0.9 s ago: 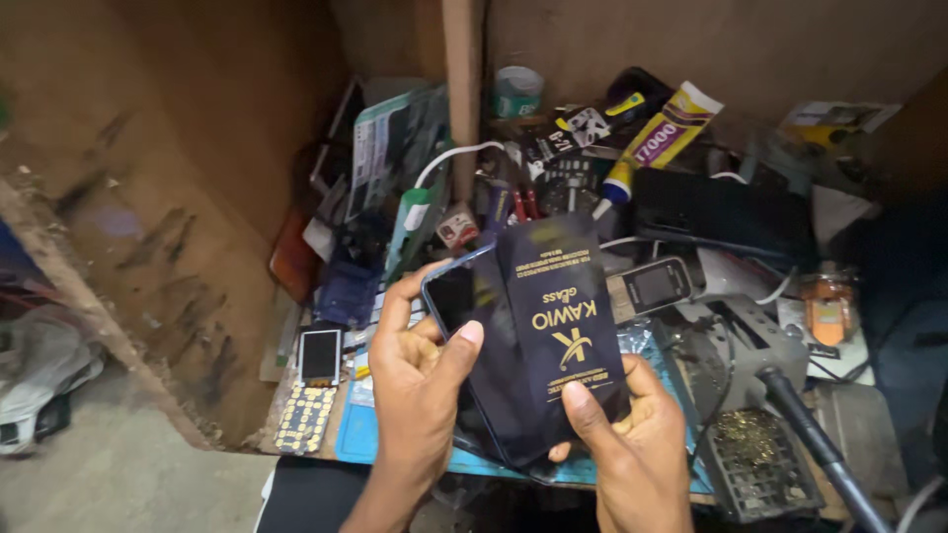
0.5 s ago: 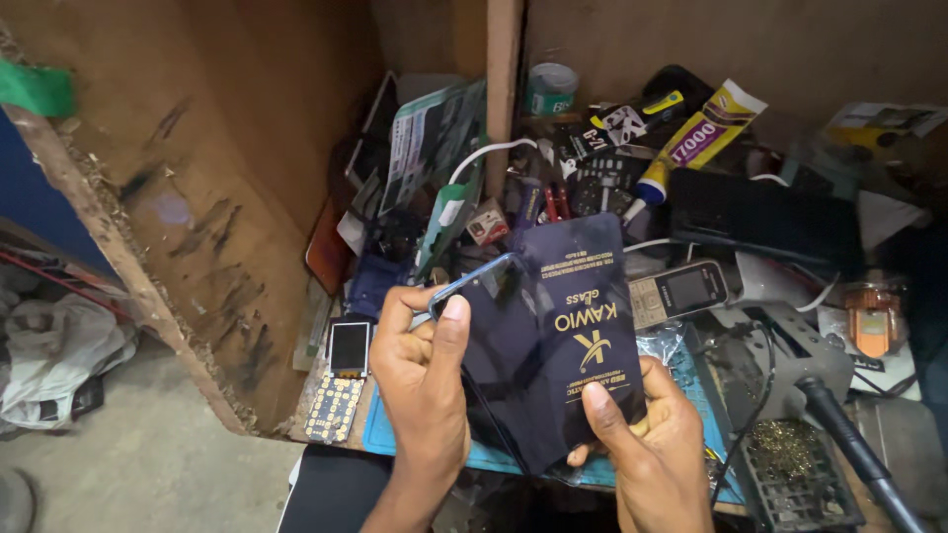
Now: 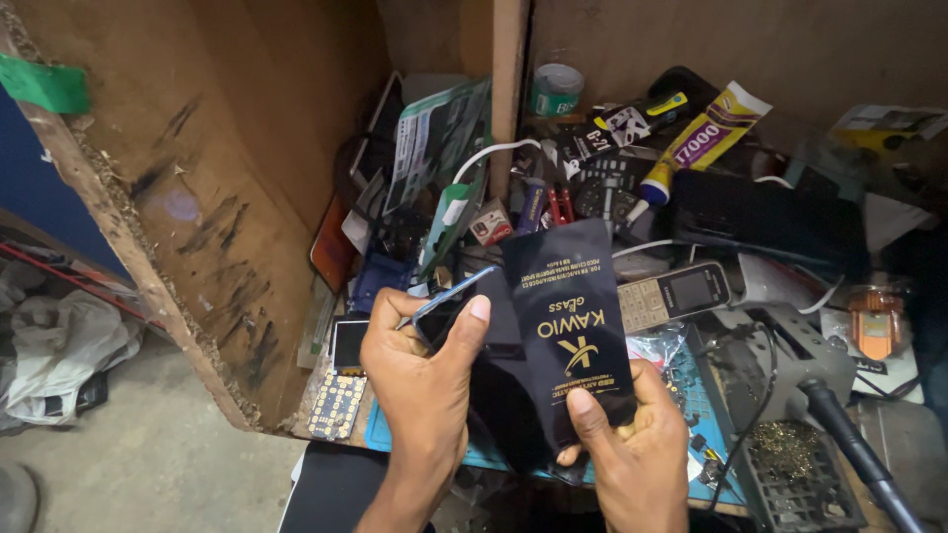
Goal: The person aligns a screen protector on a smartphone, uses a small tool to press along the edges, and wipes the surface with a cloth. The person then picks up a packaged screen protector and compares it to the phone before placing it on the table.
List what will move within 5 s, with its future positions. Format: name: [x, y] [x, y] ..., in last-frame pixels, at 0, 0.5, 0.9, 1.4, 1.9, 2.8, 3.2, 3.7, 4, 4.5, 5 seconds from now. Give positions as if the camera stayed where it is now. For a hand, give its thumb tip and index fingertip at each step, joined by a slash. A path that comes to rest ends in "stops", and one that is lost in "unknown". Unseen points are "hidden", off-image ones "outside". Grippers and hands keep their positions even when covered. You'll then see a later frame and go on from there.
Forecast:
blue smartphone with black screen: [495, 367] [517, 350] [497, 340] [492, 338] [490, 340] [483, 338] [483, 336] [485, 337] [497, 339] [501, 339] [532, 346]
black KAWIO Glass screen protector: [570, 332] [608, 317] [658, 301] [647, 310] [643, 315] [658, 314] [652, 312] [650, 314] [630, 316] [674, 316] [633, 317]
left hand: [477, 306]/[443, 317] [464, 308]/[474, 273] [423, 295]/[473, 268] [415, 287]/[501, 276] [419, 287]/[514, 259] [410, 281]/[501, 249] [410, 280]/[510, 252] [410, 280]/[515, 253] [427, 283]/[537, 263] [435, 295]/[477, 258] [535, 340]/[491, 242]
right hand: [574, 387]/[582, 372] [609, 375]/[600, 354] [662, 378]/[647, 350] [643, 388]/[656, 366] [628, 382]/[634, 360] [639, 389]/[656, 367] [633, 390]/[651, 370] [630, 388]/[647, 369] [610, 389]/[626, 367] [635, 390]/[637, 355] [569, 455]/[569, 372]

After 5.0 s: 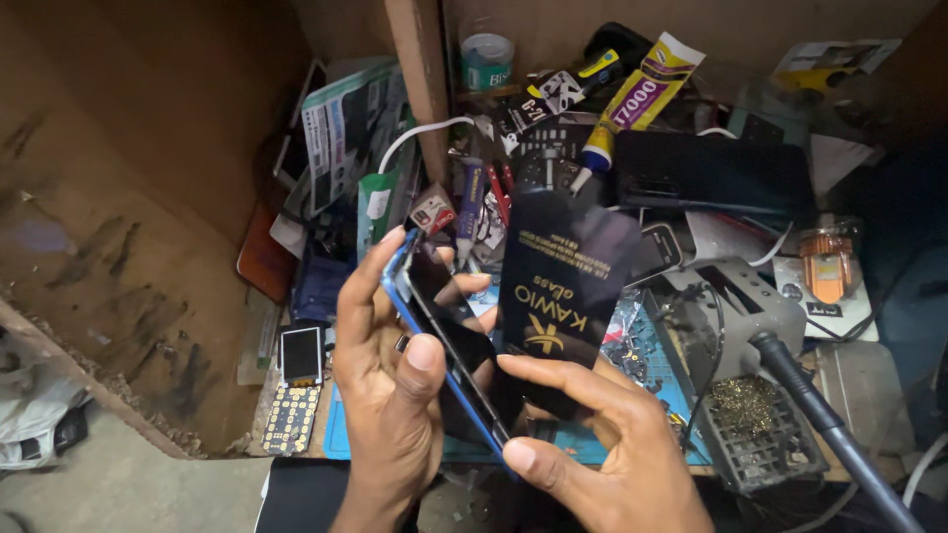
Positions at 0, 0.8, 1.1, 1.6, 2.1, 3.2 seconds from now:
blue smartphone with black screen: [452, 343] [458, 355] [435, 358] [395, 324] [395, 321] [395, 340]
black KAWIO Glass screen protector: [563, 296] [524, 311] [607, 282] [616, 397] [637, 433] [760, 305]
left hand: [429, 344]/[399, 236] [462, 362]/[395, 253] [415, 350]/[377, 265] [355, 323]/[333, 258] [364, 334]/[317, 251] [348, 330]/[383, 240]
right hand: [505, 454]/[506, 362] [527, 405]/[519, 368] [555, 395]/[565, 349] [648, 404]/[623, 357] [704, 451]/[679, 421] [740, 391]/[773, 329]

